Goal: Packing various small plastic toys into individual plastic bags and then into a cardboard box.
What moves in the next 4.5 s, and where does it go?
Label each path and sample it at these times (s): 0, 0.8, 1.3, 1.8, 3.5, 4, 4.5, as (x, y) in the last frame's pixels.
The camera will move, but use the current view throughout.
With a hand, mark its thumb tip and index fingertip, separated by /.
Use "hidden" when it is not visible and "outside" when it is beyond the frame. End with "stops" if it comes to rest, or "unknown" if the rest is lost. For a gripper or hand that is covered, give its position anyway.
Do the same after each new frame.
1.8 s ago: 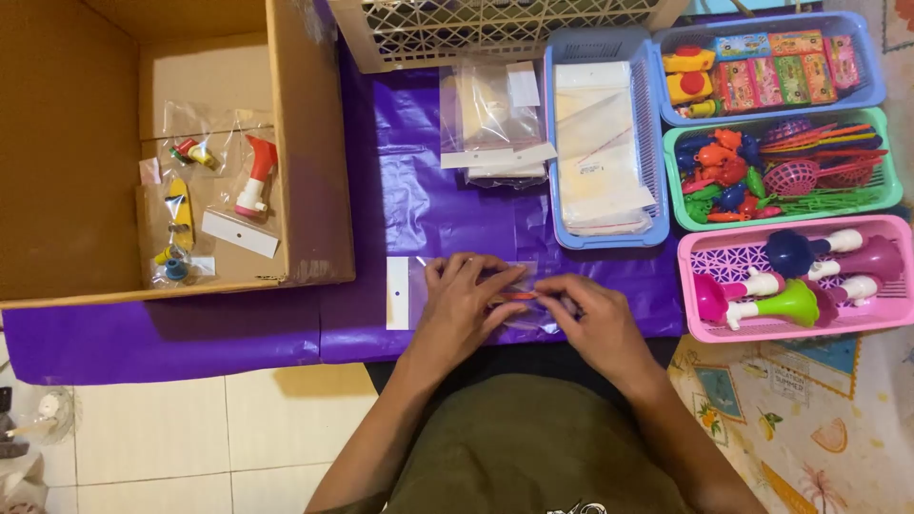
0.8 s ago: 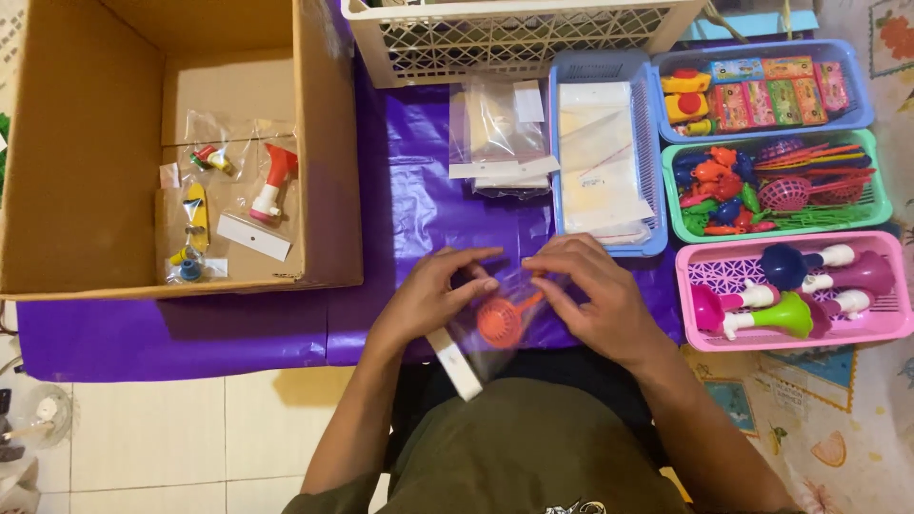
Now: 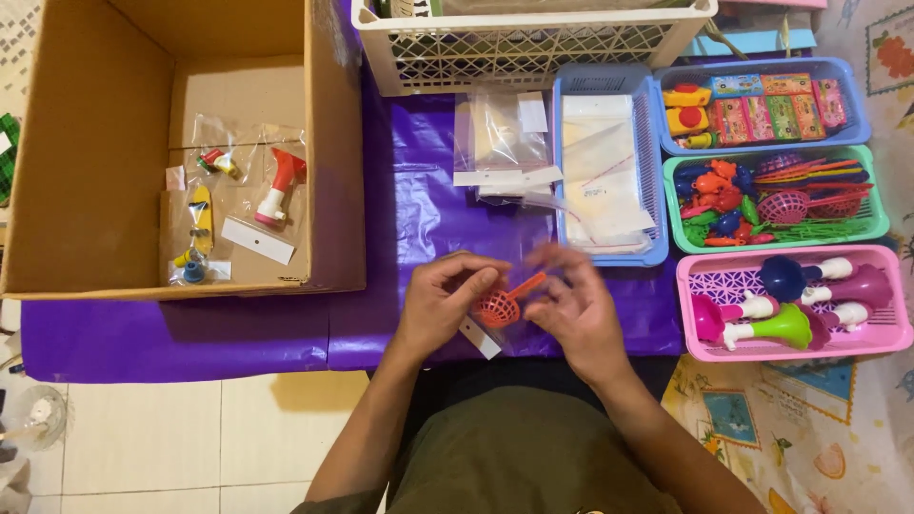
clear plastic bag with white header: (511, 297) (515, 321) (520, 322) (502, 316) (521, 310) stops
orange toy scoop net: (504, 303) (497, 327) (505, 324) (494, 323) (511, 316) stops
left hand: (499, 274)/(508, 266) (486, 297)/(489, 261) (506, 347)/(489, 266) (495, 302)/(469, 237) (522, 302)/(501, 251) stops
right hand: (522, 306)/(543, 252) (569, 305)/(587, 277) (546, 309)/(533, 295) (531, 321)/(538, 271) unknown

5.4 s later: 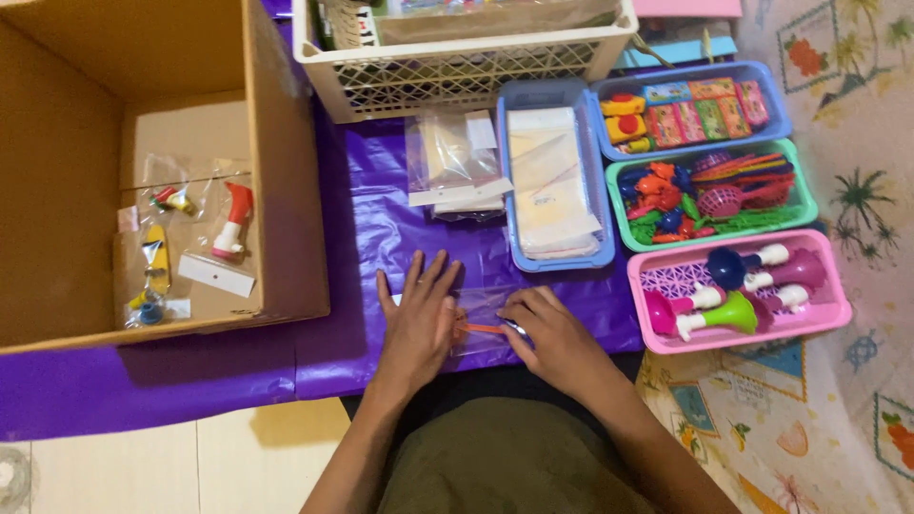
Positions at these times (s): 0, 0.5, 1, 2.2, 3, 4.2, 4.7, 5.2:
small red toy fish: hidden hidden hidden (574, 303) (563, 319) (551, 321) (555, 297) (558, 307)
left hand: (448, 303)/(459, 266) (430, 290)/(416, 250) (417, 299)/(421, 246) (567, 302)/(569, 289) (567, 326)/(565, 303) (545, 324)/(548, 307) (549, 298)/(546, 289) (554, 314)/(549, 295)
right hand: (503, 331)/(502, 321) (609, 260)/(612, 252) (663, 207)/(679, 196) (571, 308)/(581, 291) (572, 328)/(572, 308) (558, 318)/(564, 306) (559, 296)/(565, 287) (571, 305)/(574, 298)

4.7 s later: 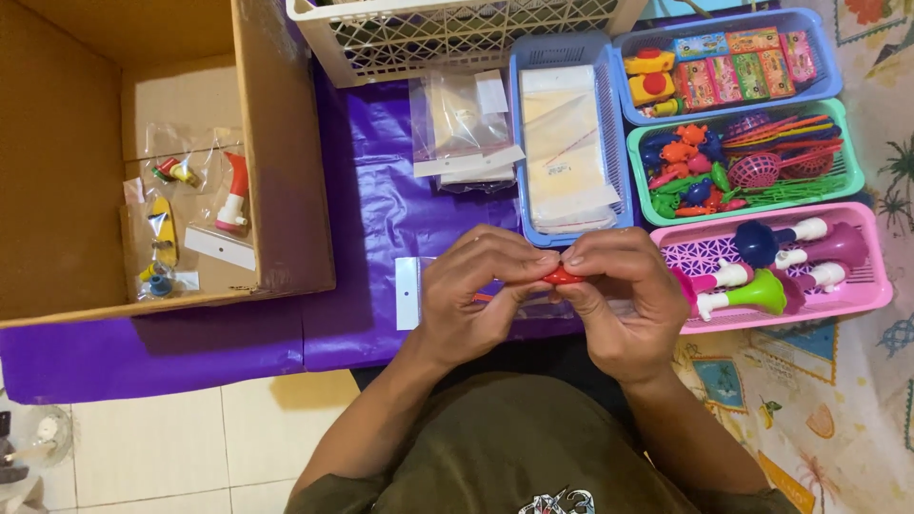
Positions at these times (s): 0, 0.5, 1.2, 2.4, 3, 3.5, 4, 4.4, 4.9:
orange toy scoop net: (487, 300) (487, 300) (487, 300) hidden (445, 287) (453, 284) (462, 281) (473, 280) (484, 288)
left hand: (553, 277)/(550, 268) (557, 295)/(552, 274) (547, 288)/(543, 270) (550, 279)/(524, 201) (545, 292)/(539, 284) (533, 292)/(526, 276) (508, 277)/(502, 261) (523, 284)/(518, 264) (535, 284)/(535, 266)
right hand: (564, 275)/(571, 264) (577, 284)/(581, 277) (534, 292)/(538, 273) (579, 265)/(588, 254) (567, 286)/(567, 282) (534, 282)/(526, 278) (530, 301)/(526, 283) (628, 251)/(626, 239) (714, 196)/(734, 183)

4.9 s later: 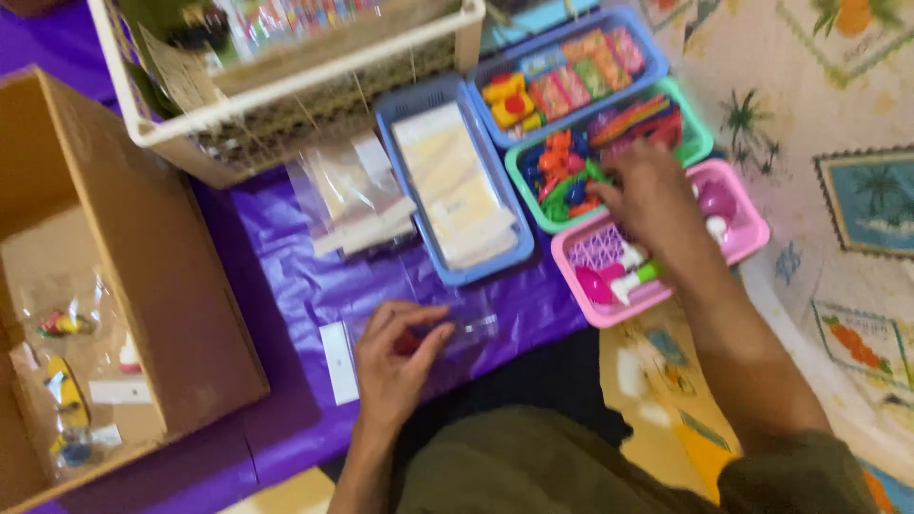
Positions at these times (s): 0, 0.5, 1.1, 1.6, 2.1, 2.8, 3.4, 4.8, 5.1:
small green toy turtle: (596, 171) (594, 167) (474, 295) (429, 348) (427, 352) (421, 358) (400, 339) (419, 352) (419, 355)
left hand: (451, 326)/(445, 308) (432, 322)/(434, 312) (461, 335)/(435, 287) (426, 344)/(417, 337) (421, 356)/(414, 352) (420, 362)/(410, 360) (401, 336)/(397, 328) (413, 354)/(407, 342) (414, 358)/(409, 349)
right hand: (590, 190)/(603, 174) (594, 175)/(604, 170) (484, 307)/(481, 283) (429, 361)/(427, 331) (432, 357)/(432, 336) (439, 350)/(435, 341) (417, 351)/(413, 325) (424, 359)/(430, 338) (438, 358)/(444, 343)

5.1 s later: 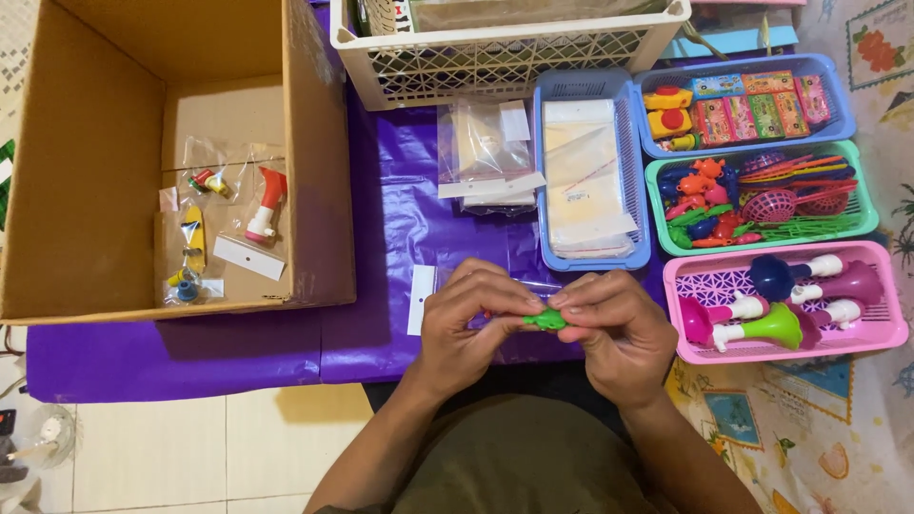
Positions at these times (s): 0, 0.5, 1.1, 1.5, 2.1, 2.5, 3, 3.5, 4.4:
clear plastic bag with white header: (491, 308) (491, 308) (511, 308) (520, 307) (509, 305) (513, 303) (529, 311) (535, 348) (494, 301)
orange toy scoop net: (483, 314) (483, 314) hidden hidden (483, 314) (487, 313) (503, 332) (510, 364) (510, 320)
small red toy fish: hidden hidden hidden hidden hidden hidden (516, 305) (509, 337) (489, 297)
small green toy turtle: (547, 318) (546, 307) (580, 296) (557, 305) (544, 305) (538, 299) (529, 294) (492, 345) (478, 304)
left hand: (542, 320)/(541, 309) (536, 316)/(532, 285) (538, 309)/(538, 296) (533, 307)/(536, 291) (510, 300)/(515, 284) (503, 294)/(506, 277) (478, 293)/(489, 254) (497, 362)/(535, 291) (495, 308)/(499, 280)
right hand: (561, 328)/(567, 318) (562, 312)/(567, 306) (590, 301)/(591, 297) (572, 302)/(566, 299) (542, 318)/(542, 286) (557, 302)/(577, 267) (562, 315)/(570, 305) (573, 351)/(576, 333) (885, 216)/(870, 198)

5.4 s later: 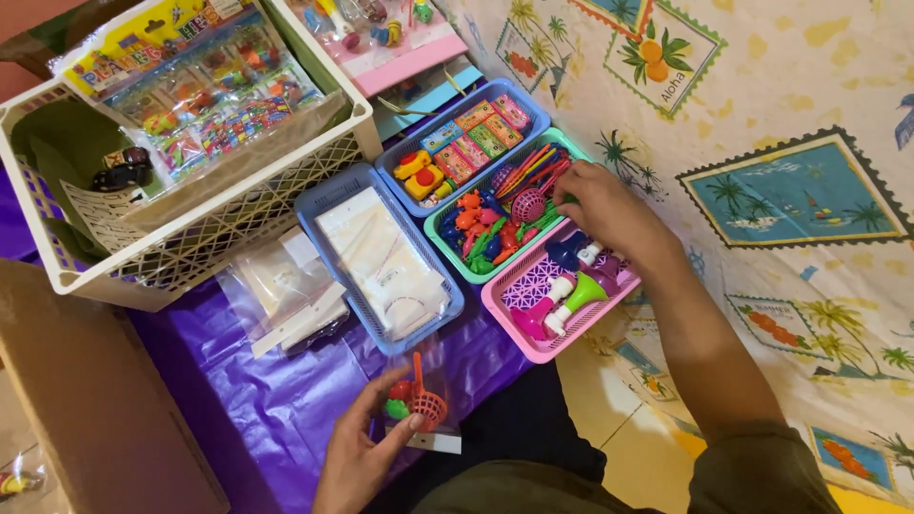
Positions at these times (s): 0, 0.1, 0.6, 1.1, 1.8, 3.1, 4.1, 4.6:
clear plastic bag with white header: (418, 388) (419, 388) (415, 388) (415, 387) (349, 428) (344, 420) (311, 413) (312, 416)
orange toy scoop net: (426, 403) (426, 402) (422, 402) (424, 401) (355, 435) (342, 434) (325, 432) (326, 436)
small red toy fish: (401, 390) (402, 389) (398, 391) (399, 391) (332, 439) (315, 437) (296, 434) (296, 440)
small green toy turtle: (396, 408) (396, 408) (394, 408) (394, 408) (331, 459) (312, 458) (295, 458) (297, 463)
thin green toy fishing rod: hidden hidden (555, 182) (523, 201) (365, 341) (337, 408) (338, 419) (323, 418)
left hand: (422, 417)/(410, 369) (421, 415)/(411, 369) (418, 416)/(409, 375) (417, 416)/(408, 373) (361, 462)/(344, 412) (347, 457)/(322, 413) (328, 462)/(299, 410) (338, 460)/(311, 411)
right hand: (561, 209)/(558, 204) (562, 207)/(559, 202) (567, 175)/(569, 170) (522, 214)/(526, 210) (363, 338)/(372, 329) (326, 411)/(313, 431) (313, 441)/(305, 425) (298, 438)/(279, 399)

